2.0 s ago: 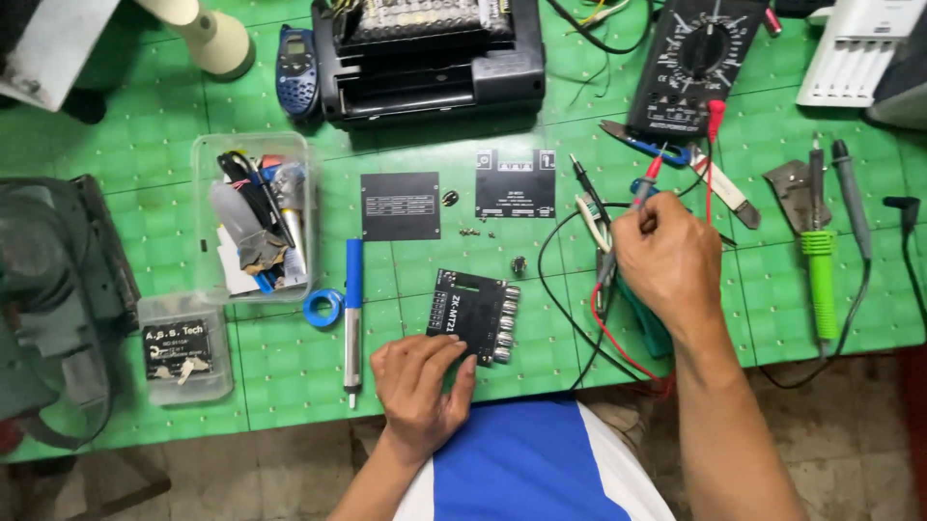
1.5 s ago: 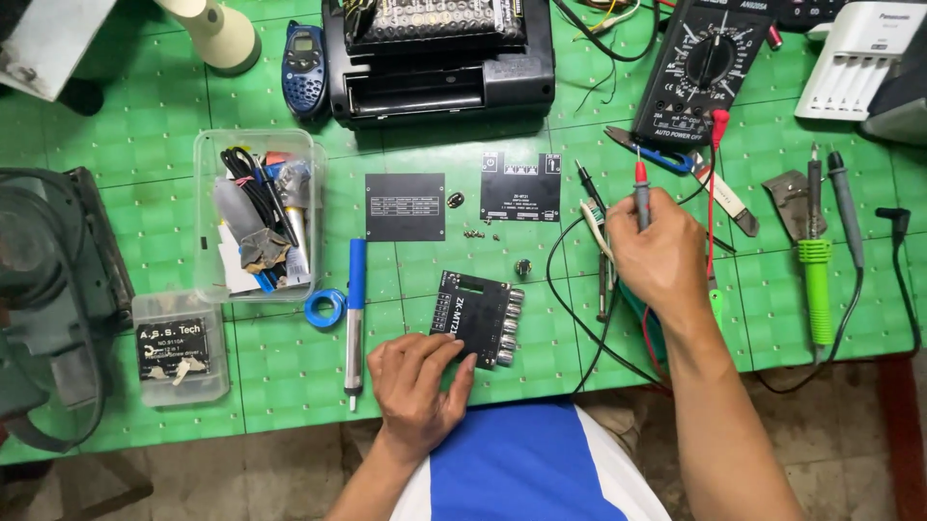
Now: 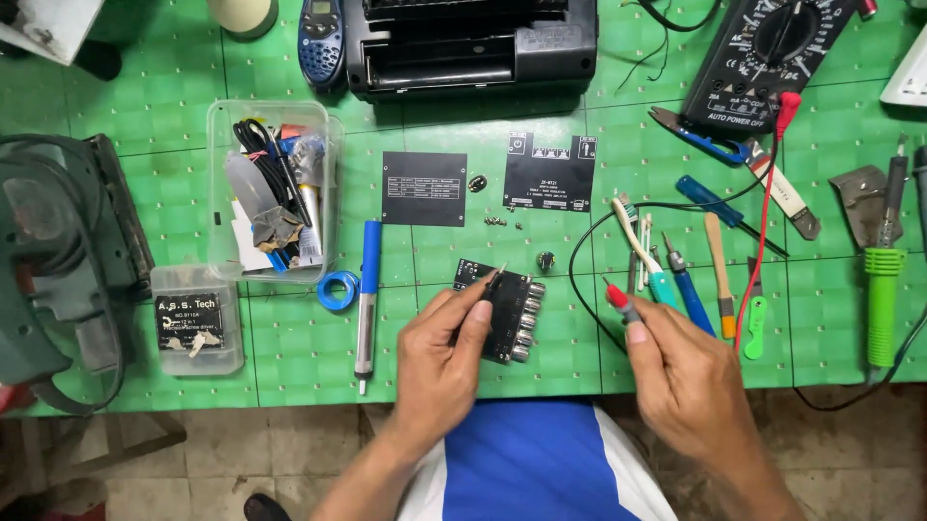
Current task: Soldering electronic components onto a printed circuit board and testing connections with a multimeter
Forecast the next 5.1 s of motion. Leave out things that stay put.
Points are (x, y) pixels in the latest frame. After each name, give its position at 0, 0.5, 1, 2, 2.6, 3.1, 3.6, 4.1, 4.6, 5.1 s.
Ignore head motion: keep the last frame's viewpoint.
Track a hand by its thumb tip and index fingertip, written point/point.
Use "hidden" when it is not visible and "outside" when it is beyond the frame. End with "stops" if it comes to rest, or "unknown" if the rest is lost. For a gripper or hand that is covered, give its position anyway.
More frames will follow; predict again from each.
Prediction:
red and grey multimeter probe: (633, 316) (603, 291) (599, 284) (595, 281) (592, 282) (593, 280) (595, 280) (591, 280) (587, 278) (602, 273)
black multimeter probe: (472, 297) (502, 268) (507, 264) (508, 263) (507, 261) stops
left hand: (485, 306)/(492, 268) (501, 275)/(526, 252) (515, 264)/(523, 250) stops
right hand: (638, 328)/(622, 297) (604, 294)/(600, 280) (599, 287)/(595, 277) (599, 284)/(592, 277) (595, 286)/(591, 274) (597, 283)/(593, 273) (598, 283)/(592, 273) (597, 285)/(591, 275) (591, 283)/(586, 273) (598, 280)/(595, 267)

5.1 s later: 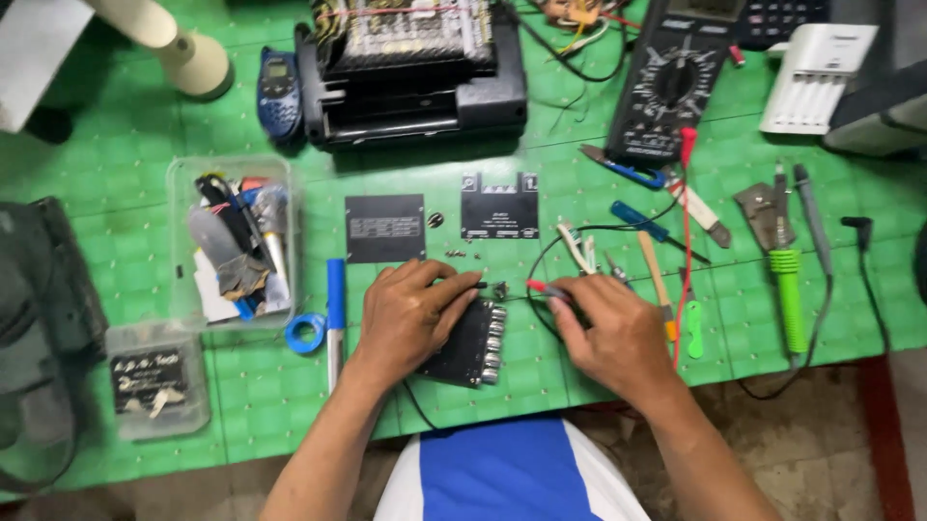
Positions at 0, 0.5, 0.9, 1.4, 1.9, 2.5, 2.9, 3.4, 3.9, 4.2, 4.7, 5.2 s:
red and grey multimeter probe: (555, 292) (521, 285) (514, 282) (549, 284) (536, 300) (531, 300) stops
left hand: (473, 291)/(478, 281) (469, 288)/(476, 277) (468, 288)/(473, 277) (470, 286)/(473, 278) (471, 286)/(474, 278) (469, 286)/(474, 278) (469, 286)/(474, 278) (471, 285)/(474, 277) (473, 288)/(474, 282) (468, 291)/(473, 279) (486, 277)/(491, 271) (484, 275)/(492, 271)
right hand: (552, 300)/(548, 288) (494, 301)/(516, 284) (509, 297)/(494, 272) (532, 302)/(537, 277) (534, 305)/(536, 298) (529, 303)/(531, 296) stops

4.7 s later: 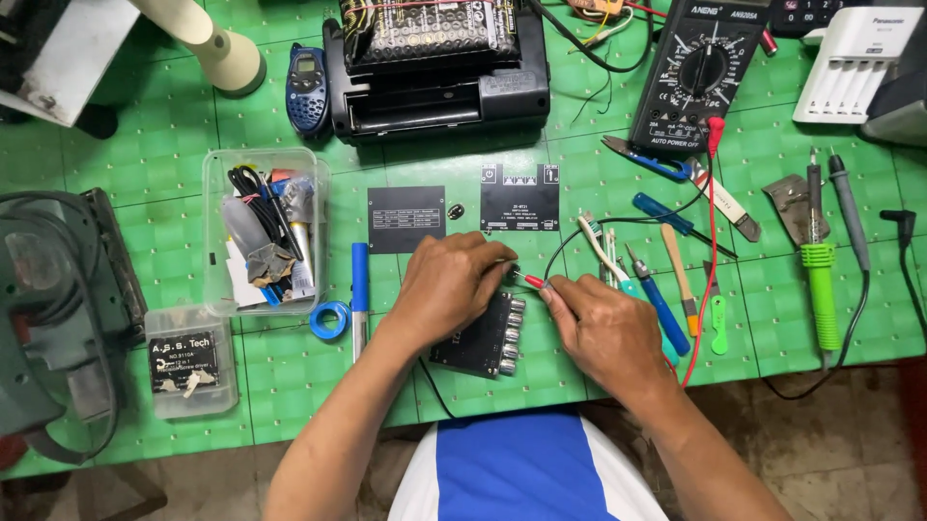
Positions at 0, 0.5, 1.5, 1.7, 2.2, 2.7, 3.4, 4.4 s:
red and grey multimeter probe: (547, 288) (548, 288) (556, 287) (555, 286) (560, 284) (557, 287) (554, 285) (621, 338)
black multimeter probe: (492, 269) (488, 266) (493, 264) (492, 265) (492, 264) (493, 265) (496, 265) (606, 344)
left hand: (505, 267)/(510, 261) (503, 265)/(511, 261) (505, 268)/(513, 263) (506, 268)/(512, 264) (506, 267)/(515, 267) (507, 268)/(514, 268) (509, 270)/(512, 264) (586, 299)/(589, 303)
right hand: (543, 291)/(548, 286) (546, 292)/(548, 288) (552, 291)/(555, 286) (553, 290)/(555, 285) (555, 290)/(558, 283) (557, 289)/(556, 287) (556, 294)/(560, 283) (613, 362)/(619, 327)

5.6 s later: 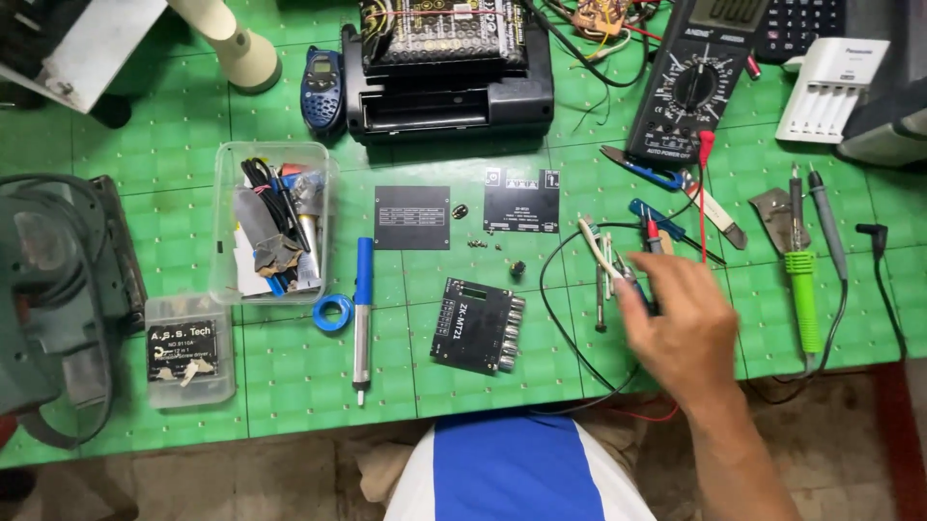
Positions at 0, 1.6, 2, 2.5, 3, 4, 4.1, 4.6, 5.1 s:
grey folded sandpaper piece: (256, 233) (256, 233) (256, 233) (259, 234) (271, 237) (272, 225) (276, 227) stops
right hand: (616, 280)/(627, 256) (513, 271)/(516, 247) (520, 281)/(525, 246) (516, 281)/(523, 249) (512, 273)/(510, 250) (505, 284)/(505, 252) (504, 285)/(505, 252) (503, 282)/(506, 250) (509, 275)/(509, 243)

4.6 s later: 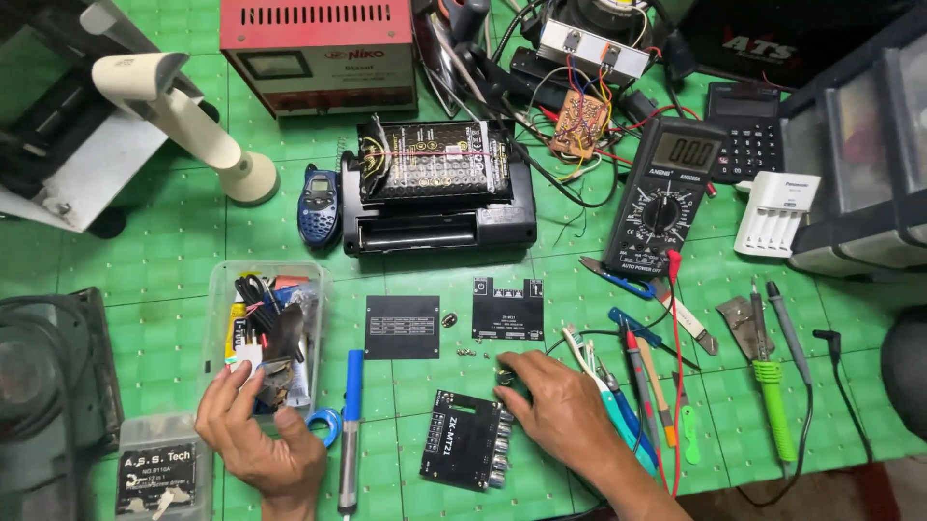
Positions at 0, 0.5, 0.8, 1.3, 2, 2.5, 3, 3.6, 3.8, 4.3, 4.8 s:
brown circuit board with wires: (581, 123) (581, 123) (581, 123) (581, 123) (590, 119) (592, 123) (603, 84) (599, 87) stops
left hand: (280, 410)/(256, 374) (281, 410)/(261, 372) (280, 413)/(262, 375) (275, 418)/(261, 380) (283, 393)/(257, 371) (283, 389)/(258, 372) stops
right hand: (498, 390)/(501, 357) (505, 387)/(504, 354) (506, 385)/(505, 355) (550, 238)/(558, 210) (543, 103)/(583, 68) (590, 100)/(611, 45) (608, 71)/(586, 61) (617, 78)/(589, 54) stops

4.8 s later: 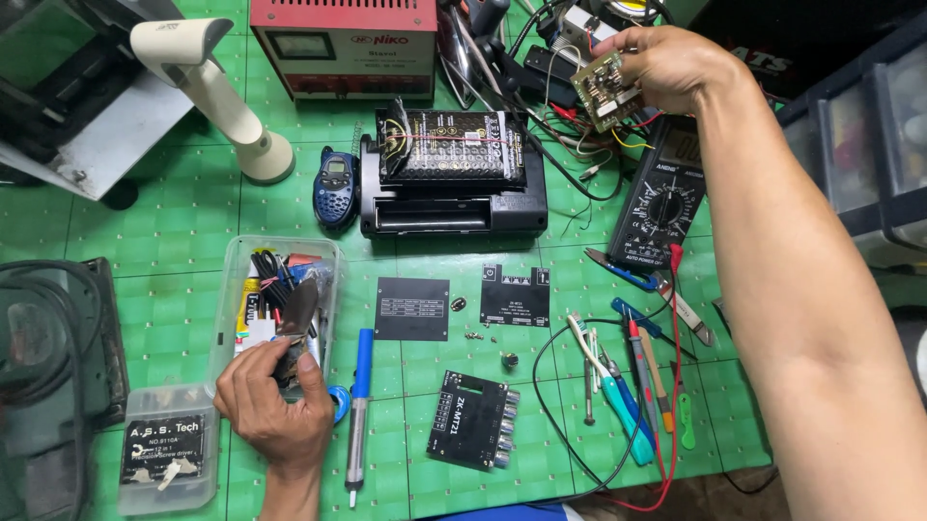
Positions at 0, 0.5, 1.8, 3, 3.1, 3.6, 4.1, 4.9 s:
small black electronic component with leads: (508, 360) (508, 360) (508, 360) (508, 360) (508, 360) (508, 360) (516, 357) (528, 430)
brown circuit board with wires: (607, 91) (606, 93) (600, 97) (609, 120) (604, 127) (607, 145) stops
left hand: (301, 355)/(283, 345) (301, 353)/(283, 344) (300, 356)/(284, 345) (293, 370)/(277, 359) (294, 375)/(279, 362) (435, 463)/(415, 442) (493, 436)/(476, 419) (519, 438)/(520, 415)
right hand: (622, 78)/(595, 56) (616, 83)/(592, 58) (606, 87)/(590, 67) (608, 106)/(603, 89) (603, 126)/(598, 108) (537, 392)/(539, 357) (513, 364)/(517, 347) (540, 443)/(543, 435)

